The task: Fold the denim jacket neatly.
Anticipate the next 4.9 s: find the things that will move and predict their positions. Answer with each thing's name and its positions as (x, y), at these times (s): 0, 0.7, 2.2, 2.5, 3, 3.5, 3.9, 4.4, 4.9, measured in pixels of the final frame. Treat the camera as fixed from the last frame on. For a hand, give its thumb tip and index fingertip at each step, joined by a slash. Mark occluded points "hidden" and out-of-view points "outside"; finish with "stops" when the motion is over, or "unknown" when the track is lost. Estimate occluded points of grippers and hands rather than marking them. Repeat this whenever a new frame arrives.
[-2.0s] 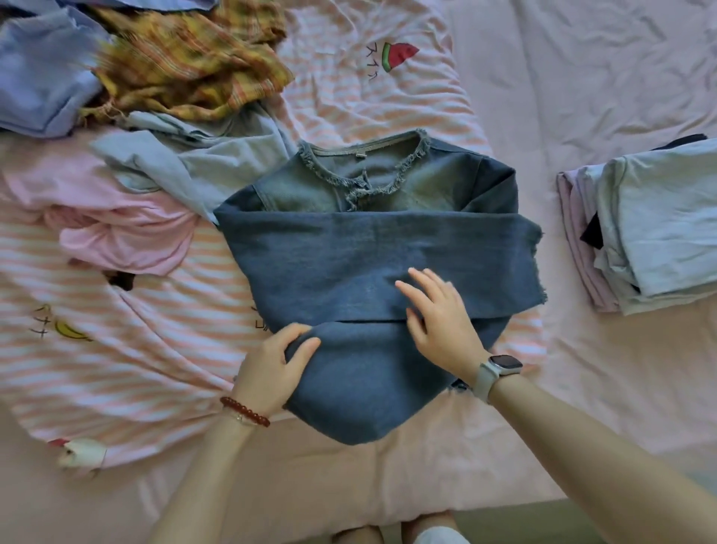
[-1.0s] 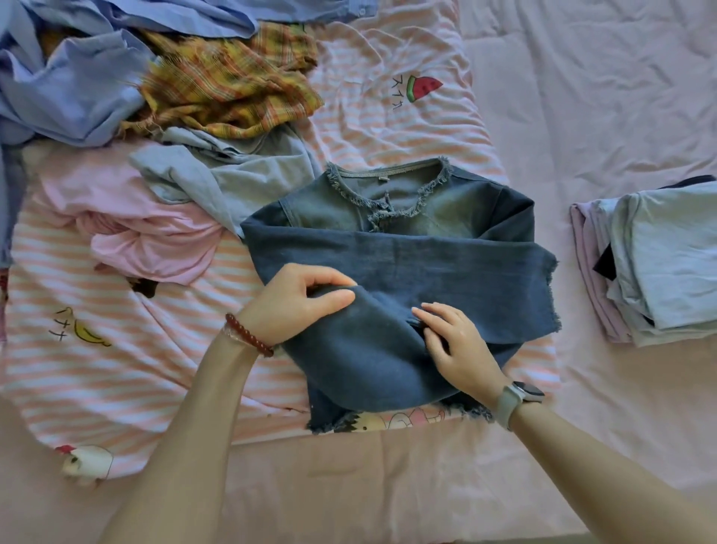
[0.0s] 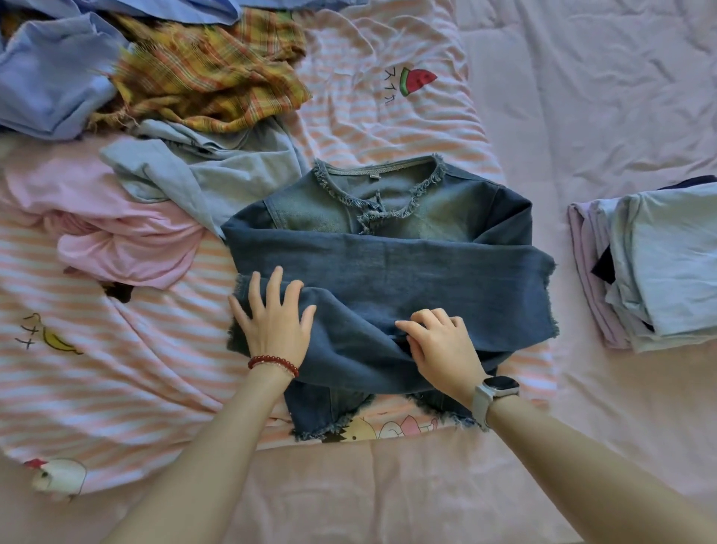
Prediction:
blue denim jacket: (387, 292) (380, 287) (318, 299) (309, 299) (305, 302) (312, 294) (310, 287) (313, 292) (320, 287)
left hand: (310, 310)/(297, 286) (353, 323)/(328, 284) (264, 310)/(251, 296) (252, 312)/(241, 286) (235, 319)/(241, 312) (221, 284)/(273, 294) (243, 263)/(243, 284) (312, 171)/(285, 153) (305, 125)/(310, 135)
right hand: (407, 334)/(395, 318) (493, 284)/(515, 278) (343, 343)/(348, 298) (332, 346)/(334, 318) (366, 313)/(357, 316) (287, 368)/(269, 360) (302, 332)/(294, 293) (332, 244)/(338, 206) (364, 301)/(375, 293)

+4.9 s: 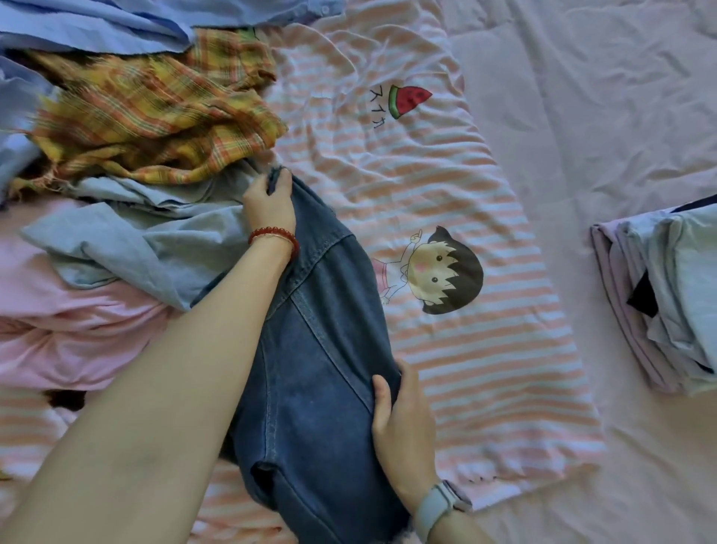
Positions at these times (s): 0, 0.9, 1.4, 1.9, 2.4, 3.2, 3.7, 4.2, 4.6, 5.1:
blue denim jacket: (319, 365) (320, 367) (330, 397) outside outside (393, 376) (383, 394) (397, 420) (616, 452) outside
left hand: (283, 168)/(289, 179) (267, 366)/(229, 367) (267, 394)/(216, 344) outside/(329, 514) outside/(339, 541) (391, 356)/(371, 307) (377, 390)/(317, 344) (363, 411)/(290, 337) (516, 399)/(472, 358) outside
right hand: (374, 376)/(385, 360) (363, 342)/(376, 314) (396, 403)/(392, 348) outside/(455, 495) outside (425, 309)/(441, 283) (427, 379)/(470, 327) (455, 423)/(480, 359) outside outside

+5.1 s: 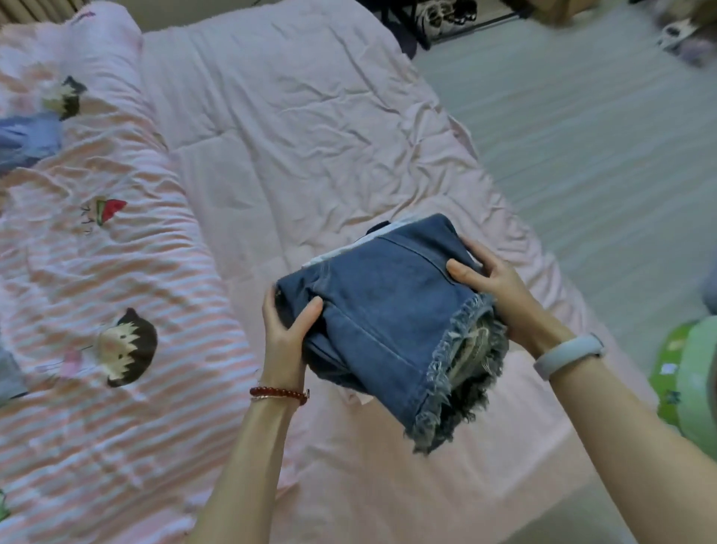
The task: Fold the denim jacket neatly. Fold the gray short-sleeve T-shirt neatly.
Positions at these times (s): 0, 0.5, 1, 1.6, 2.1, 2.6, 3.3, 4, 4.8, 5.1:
blue denim jacket: (392, 320) (388, 298) (385, 290) stops
gray short-sleeve T-shirt: (9, 376) (9, 376) (9, 376) (9, 376) outside outside outside outside outside outside
left hand: (322, 300)/(295, 279) (373, 302)/(355, 267) (335, 307)/(327, 264) outside outside outside outside outside outside unknown
right hand: (444, 266)/(441, 235) (386, 296)/(381, 265) (376, 294)/(377, 259) (7, 505)/(13, 464) outside outside outside outside outside outside

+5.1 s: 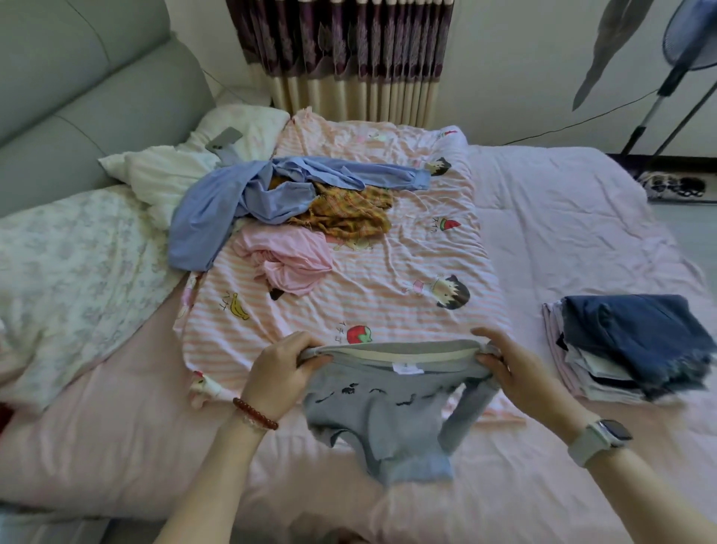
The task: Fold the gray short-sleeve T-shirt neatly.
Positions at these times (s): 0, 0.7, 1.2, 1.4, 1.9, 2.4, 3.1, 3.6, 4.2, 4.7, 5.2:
gray short-sleeve T-shirt: (394, 409) (405, 388) (381, 349) (384, 348) (399, 341) (415, 337) (404, 345) (407, 339) (402, 341) (397, 336) (390, 325)
left hand: (329, 353)/(323, 352) (330, 318)/(323, 317) (360, 294)/(358, 277) (382, 320)/(381, 302) (422, 290)/(413, 279) (441, 274)/(435, 272) (421, 305)/(416, 291) (412, 307)/(408, 310) (410, 312)/(410, 314) (336, 309)/(318, 299) (353, 279)/(349, 285)
right hand: (479, 354)/(467, 335) (491, 306)/(505, 315) (450, 303)/(458, 293) (460, 322)/(457, 331) (475, 305)/(478, 312) (499, 301)/(501, 306) (446, 366)/(441, 347) (435, 331)/(431, 316) (444, 347)/(440, 340) (417, 349)/(413, 338) (397, 323)/(389, 321)

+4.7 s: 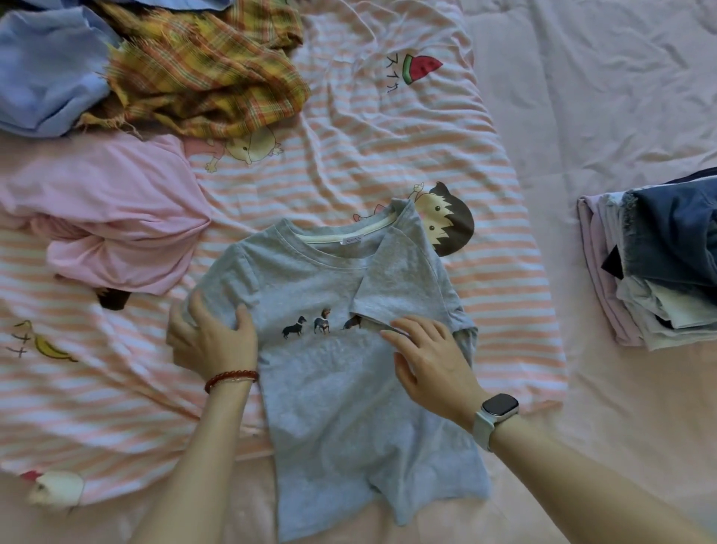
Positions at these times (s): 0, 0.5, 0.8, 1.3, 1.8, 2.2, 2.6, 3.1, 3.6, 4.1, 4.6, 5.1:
gray short-sleeve T-shirt: (361, 365) (364, 364) (367, 367) (375, 362) (368, 310) (370, 352) (370, 371) (371, 369) (373, 345) (372, 333) (313, 349) (324, 352)
left hand: (240, 308)/(200, 295) (248, 262)/(245, 272) (271, 320)/(267, 305) (296, 247)/(270, 226) (271, 155)/(258, 133) (264, 337)/(267, 321) (278, 479)/(298, 469) (276, 345)/(242, 334) (256, 307)/(247, 326) (296, 366)/(276, 356) (258, 350)/(284, 348) (275, 355)/(276, 361)
right hand: (399, 354)/(388, 333) (356, 319)/(341, 315) (344, 302)/(346, 300) (418, 227)/(433, 206) (433, 143)/(437, 157) (457, 304)/(456, 296) (468, 435)/(467, 427) (452, 327)/(476, 315) (474, 297)/(484, 301) (447, 348)/(457, 344) (309, 379)/(304, 338) (328, 310)/(319, 285)

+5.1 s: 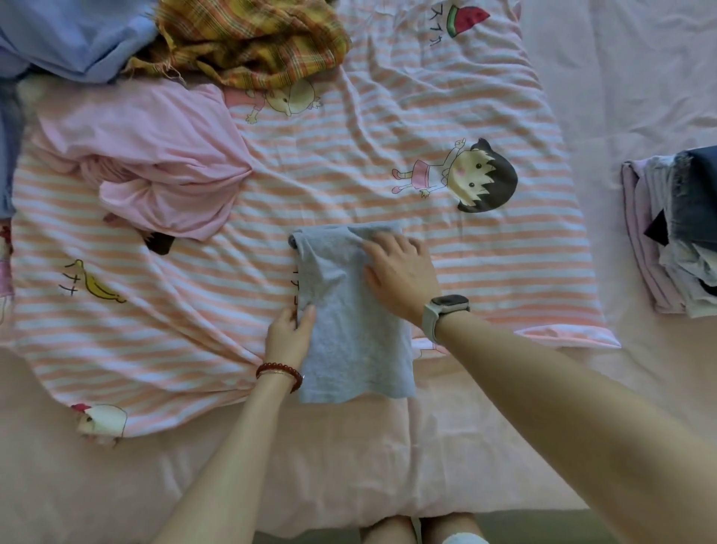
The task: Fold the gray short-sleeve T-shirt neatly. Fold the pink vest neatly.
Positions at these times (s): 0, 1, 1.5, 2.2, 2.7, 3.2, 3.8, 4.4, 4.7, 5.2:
gray short-sleeve T-shirt: (353, 314) (579, 396) outside outside outside stops
pink vest: (148, 157) (148, 157) (148, 157) (148, 157) (148, 157) (148, 157) (147, 152) (342, 309) (496, 373) (449, 274)
left hand: (312, 305)/(312, 312) (517, 377)/(474, 365) outside outside outside (288, 292)/(256, 257) (187, 320)/(162, 287) (310, 331)/(309, 306) (392, 294)/(379, 312) (395, 311)/(347, 263)
right hand: (367, 262)/(358, 238) (672, 380)/(667, 363) outside outside outside (438, 290)/(434, 254) (162, 164)/(166, 148) (453, 346)/(442, 342) (598, 279)/(587, 271) (473, 346)/(496, 298)

